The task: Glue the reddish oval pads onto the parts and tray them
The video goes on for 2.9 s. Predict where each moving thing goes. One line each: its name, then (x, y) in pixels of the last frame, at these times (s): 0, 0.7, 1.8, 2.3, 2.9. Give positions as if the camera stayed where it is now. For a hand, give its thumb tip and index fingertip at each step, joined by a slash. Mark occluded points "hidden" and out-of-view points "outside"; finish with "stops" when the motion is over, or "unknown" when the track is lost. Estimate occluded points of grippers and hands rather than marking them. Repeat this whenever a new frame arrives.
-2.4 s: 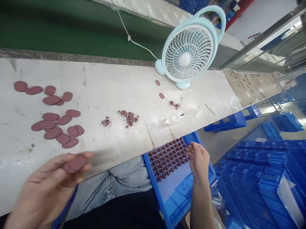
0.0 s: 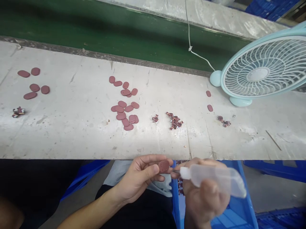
clear glue bottle with needle tip: (213, 178) (221, 136) stops
reddish oval pad: (164, 166) (151, 156) (147, 157) (152, 160) (155, 159)
small maroon and silver part: (155, 119) (155, 119) (158, 161) (156, 160) (159, 157)
left hand: (161, 165)/(166, 158) (147, 155)/(153, 149) (144, 159)/(147, 150) (150, 163)/(150, 158) (152, 163)/(153, 167)
right hand: (215, 171)/(208, 159) (173, 133)/(171, 130) (159, 165)/(158, 157) (157, 164)/(155, 159) (160, 162)/(158, 157)

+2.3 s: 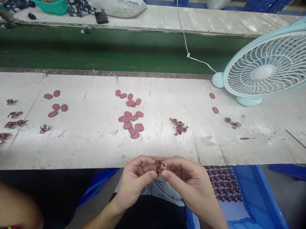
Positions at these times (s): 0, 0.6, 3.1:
left hand: (157, 171)/(156, 166) (158, 171)/(159, 174) unknown
right hand: (163, 172)/(161, 167) (166, 170)/(163, 165) (248, 180)/(222, 176)

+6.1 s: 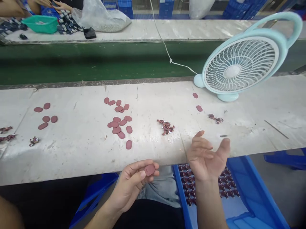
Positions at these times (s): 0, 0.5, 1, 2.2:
reddish oval pad: (150, 170) (144, 168) (146, 170) (151, 175)
small maroon and silver part: hidden hidden (173, 137) (156, 174)
left hand: (147, 170)/(152, 163) (141, 167)/(146, 159) (144, 169)/(149, 161) (150, 180)/(149, 175)
right hand: (219, 138)/(202, 132) (166, 148)/(162, 142) (172, 138)/(175, 138) (156, 181)/(152, 174)

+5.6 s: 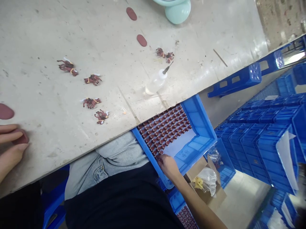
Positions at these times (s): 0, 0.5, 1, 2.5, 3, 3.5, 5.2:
clear glue bottle with needle tip: (156, 82) (156, 82) (156, 82) hidden hidden (122, 148) hidden
right hand: (156, 161)/(157, 158) (158, 157)/(158, 157) (175, 120)/(150, 129) unknown

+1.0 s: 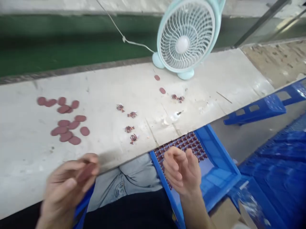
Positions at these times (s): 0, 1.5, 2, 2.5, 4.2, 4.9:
clear glue bottle with needle tip: (171, 119) hidden hidden (166, 156) hidden (172, 115)
reddish oval pad: (86, 172) (113, 172) (115, 172) (116, 172) (53, 173) (92, 168)
small maroon and silver part: hidden outside outside outside hidden (31, 179)
left hand: (79, 184)/(84, 169) (112, 178)/(119, 162) (111, 177)/(120, 161) (112, 177)/(120, 161) (37, 180)/(61, 162) (91, 173)/(95, 164)

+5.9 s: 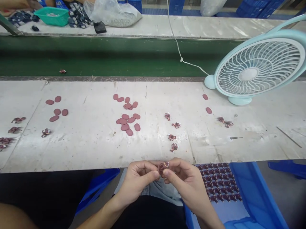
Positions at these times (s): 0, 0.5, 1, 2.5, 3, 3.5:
small maroon and silver part: (165, 166) (163, 167) (163, 168) (194, 220) hidden hidden
reddish oval pad: (137, 127) (137, 127) (137, 127) hidden hidden (147, 166)
right hand: (164, 171)/(163, 168) (165, 173)/(165, 169) (166, 174)/(166, 170) (188, 225)/(189, 224) unknown

